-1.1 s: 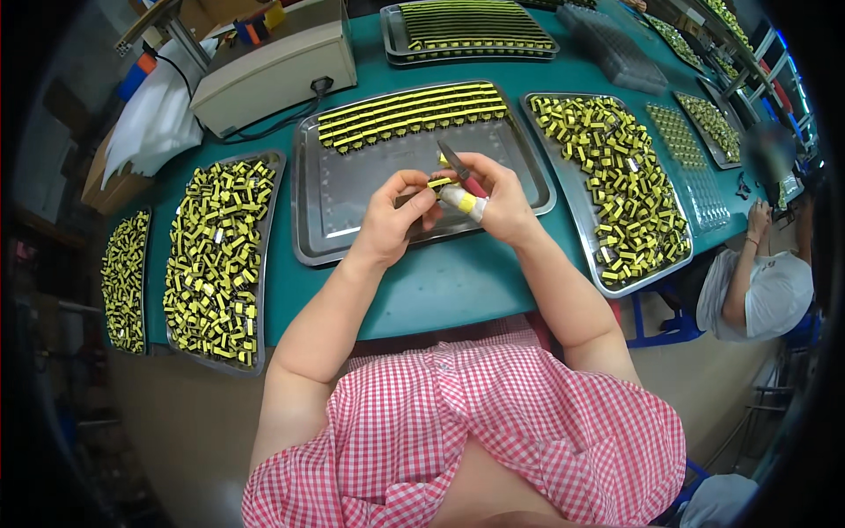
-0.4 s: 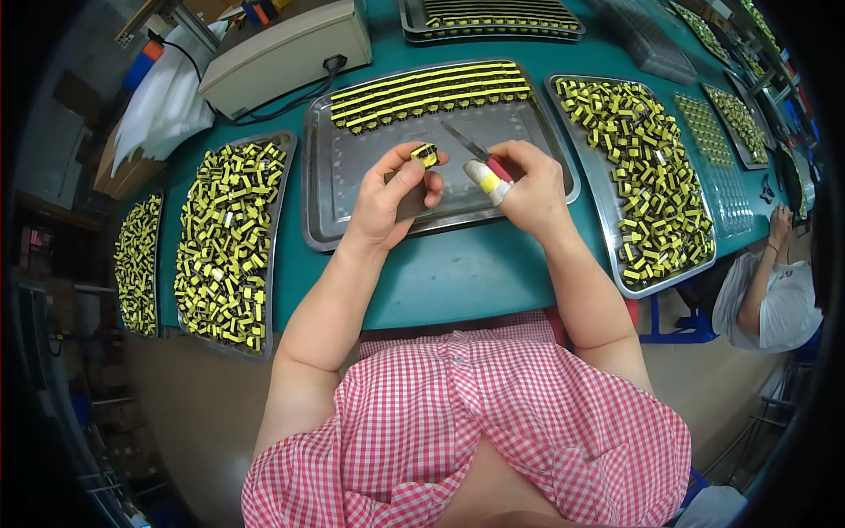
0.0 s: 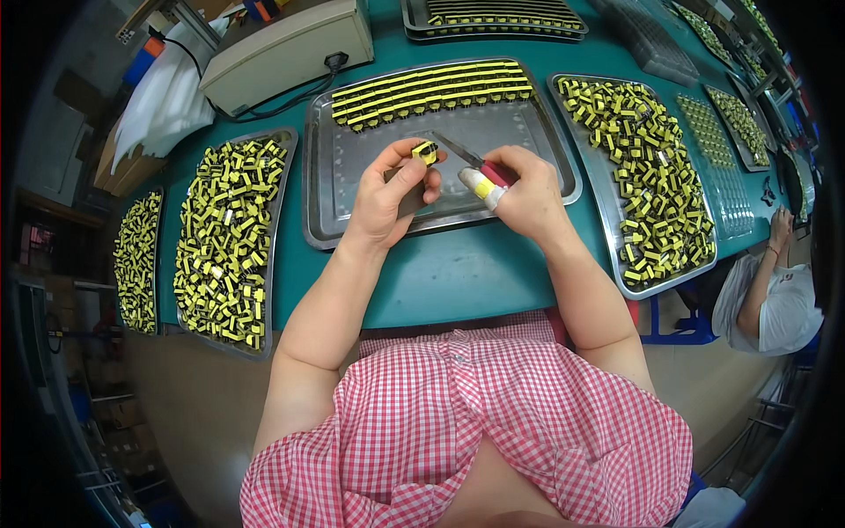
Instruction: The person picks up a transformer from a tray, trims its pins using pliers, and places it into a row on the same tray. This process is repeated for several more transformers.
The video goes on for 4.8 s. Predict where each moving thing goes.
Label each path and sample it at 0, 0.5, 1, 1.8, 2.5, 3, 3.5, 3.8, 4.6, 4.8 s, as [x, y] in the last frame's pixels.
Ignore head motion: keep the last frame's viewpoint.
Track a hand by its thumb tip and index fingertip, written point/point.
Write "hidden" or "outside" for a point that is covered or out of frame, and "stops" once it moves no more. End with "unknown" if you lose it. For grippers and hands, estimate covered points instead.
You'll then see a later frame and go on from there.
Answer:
small dark flat plate: [409, 197] [411, 198] [410, 198] [395, 180] stops
left hand: [416, 159]/[427, 145] [409, 152]/[434, 147] [412, 155]/[430, 144] [415, 157]/[414, 134] [418, 159]/[414, 136] stops

